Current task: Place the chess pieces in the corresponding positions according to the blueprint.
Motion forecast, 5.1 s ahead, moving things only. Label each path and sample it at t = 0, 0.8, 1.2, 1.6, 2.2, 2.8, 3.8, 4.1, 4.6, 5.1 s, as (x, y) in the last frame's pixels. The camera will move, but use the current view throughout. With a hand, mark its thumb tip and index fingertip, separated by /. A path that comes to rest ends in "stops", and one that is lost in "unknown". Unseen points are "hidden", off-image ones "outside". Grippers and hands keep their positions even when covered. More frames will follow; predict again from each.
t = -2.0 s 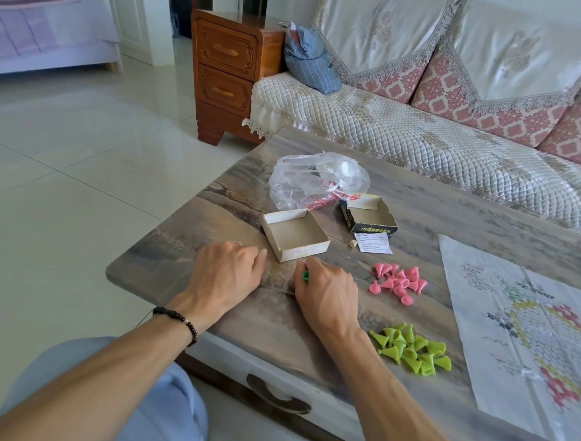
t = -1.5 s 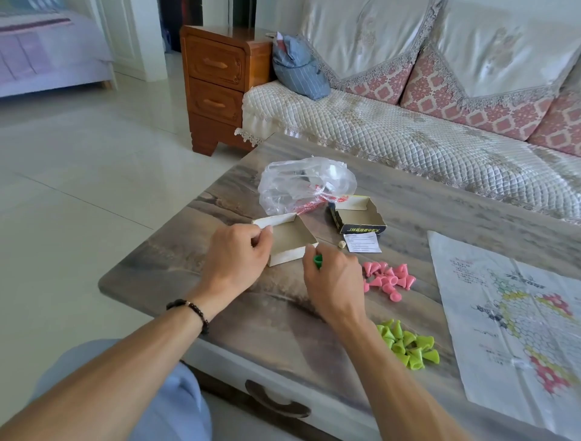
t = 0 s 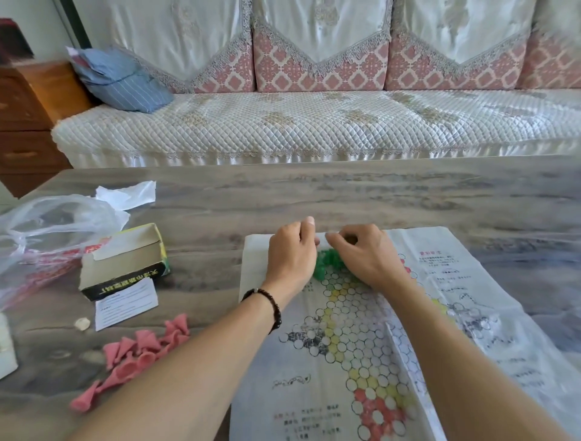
bunch of dark green chess pieces: (327, 263) (332, 263) (333, 257) (341, 254) (343, 250) (330, 261) stops
left hand: (308, 214)/(317, 245) (326, 291)/(317, 238) (329, 292)/(301, 231) (339, 274)/(333, 235) (339, 267)/(339, 229) (293, 299)/(290, 253) (256, 317)/(254, 270) (105, 422)/(149, 351) outside outside
right hand: (330, 230)/(342, 253) (330, 287)/(345, 233) (342, 284)/(347, 232) (340, 270)/(343, 234) (341, 264)/(347, 232) (323, 267)/(349, 223) (282, 275)/(297, 239) (202, 369)/(225, 316) outside outside

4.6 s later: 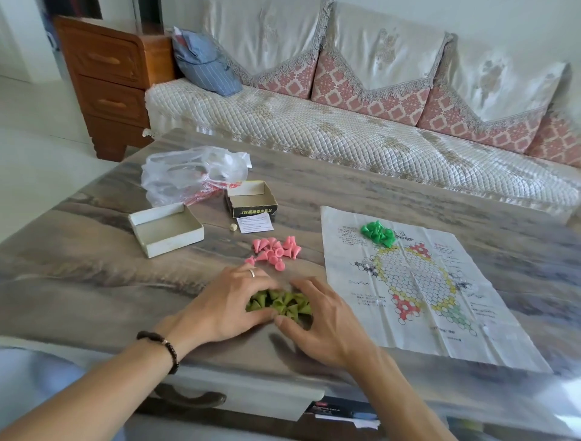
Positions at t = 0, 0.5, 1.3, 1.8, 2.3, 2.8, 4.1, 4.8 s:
bunch of lime green chess pieces: (279, 304) (279, 298) (281, 300) (324, 266) (427, 262) (467, 251) (465, 285) (467, 281)
left hand: (282, 312)/(290, 286) (262, 292)/(252, 290) (262, 276)/(240, 290) (280, 270)/(261, 284) (417, 248)/(396, 265) (463, 237)/(451, 252) (457, 290)/(461, 267) (459, 290)/(464, 256)
right hand: (278, 315)/(287, 285) (276, 292)/(282, 293) (289, 289)/(300, 298) (320, 255)/(330, 277) (455, 257)/(465, 277) (485, 242)/(481, 257) (466, 296)/(481, 269) (470, 289)/(489, 261)

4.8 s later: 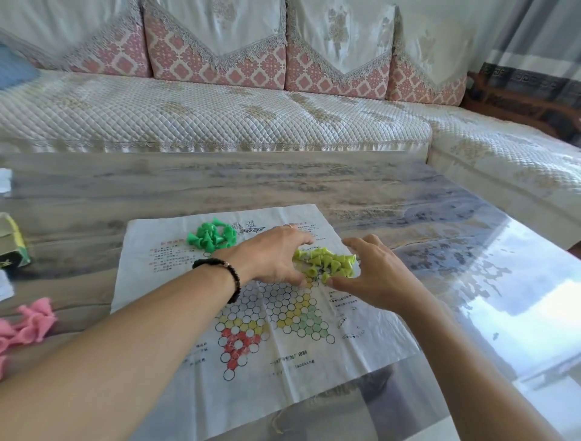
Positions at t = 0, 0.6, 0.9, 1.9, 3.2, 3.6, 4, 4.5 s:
bunch of pink chess pieces: (23, 327) (23, 327) (23, 327) (24, 343) (13, 341) (0, 331) outside (24, 334)
left hand: (312, 284)/(315, 234) (138, 330)/(149, 270) outside outside outside outside outside outside
right hand: (323, 278)/(342, 232) (169, 303)/(196, 246) (17, 362)/(56, 285) outside outside outside outside outside/(7, 341)

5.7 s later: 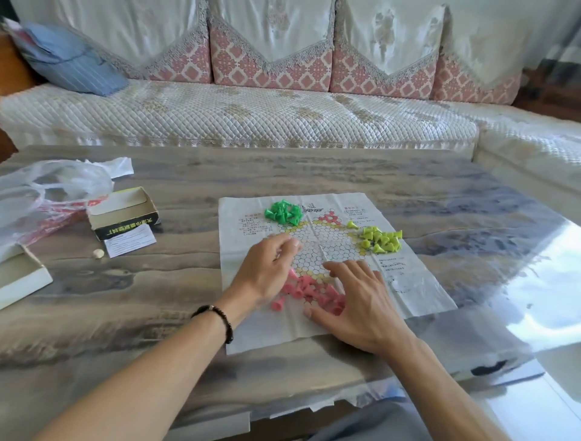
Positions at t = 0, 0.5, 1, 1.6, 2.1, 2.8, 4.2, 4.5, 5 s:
dark green cone piece: hidden hidden hidden hidden hidden hidden (276, 202) (288, 211) (288, 211)
left hand: (296, 237)/(302, 252) (304, 262)/(290, 282) (292, 319)/(298, 277) (296, 312)/(309, 270) (298, 313)/(302, 256) (287, 264)/(281, 238) (258, 251)/(246, 212) stops
right hand: (307, 311)/(321, 268) (299, 299)/(329, 293) (333, 320)/(339, 277) (323, 312)/(326, 264) (312, 315)/(321, 265) (317, 246)/(319, 238) (302, 208)/(300, 210) (311, 215)/(309, 217) (313, 219)/(309, 219)

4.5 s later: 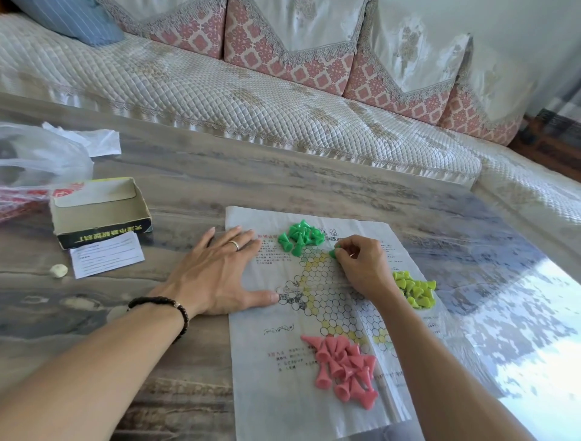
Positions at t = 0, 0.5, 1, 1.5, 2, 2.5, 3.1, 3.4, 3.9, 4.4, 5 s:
dark green cone piece: (333, 254) (335, 255) (315, 257) stops
dark green cone piece: hidden hidden hidden (299, 220) (323, 223) (326, 249) (329, 251) (314, 260) stops
dark green cone piece: hidden hidden hidden hidden hidden hidden hidden hidden (303, 232) (316, 219) (335, 250)
right hand: (338, 248)/(335, 249) (340, 252)/(335, 252) (327, 231)/(327, 229) (321, 226)/(315, 227) (334, 227)/(332, 229) (331, 248)/(325, 244) (328, 254)/(321, 248) (322, 230)/(318, 220) (311, 234)/(304, 234) (321, 223)/(317, 221) (323, 250)/(317, 247)

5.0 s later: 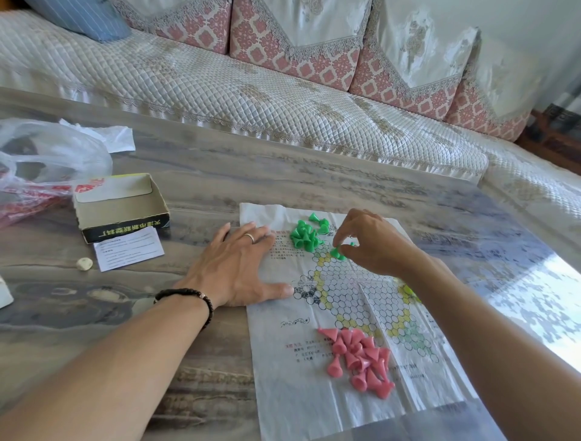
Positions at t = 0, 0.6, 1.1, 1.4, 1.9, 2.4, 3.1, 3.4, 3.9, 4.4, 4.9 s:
dark green cone piece: hidden hidden (323, 226) (322, 228) (336, 215) (329, 249) (334, 254) (348, 250) (348, 250) (348, 250) hidden
dark green cone piece: hidden hidden hidden hidden (321, 222) (321, 222) (321, 222) (321, 222) (322, 222) (333, 218) (319, 255)
right hand: (336, 245)/(330, 242) (331, 247)/(327, 237) (333, 226)/(317, 218) (322, 227)/(313, 224) (341, 216)/(332, 212) (338, 237)/(327, 241) (328, 254)/(319, 254) (341, 217)/(335, 216) (330, 222)/(321, 216) (340, 216)/(346, 228) (322, 249)/(317, 247)

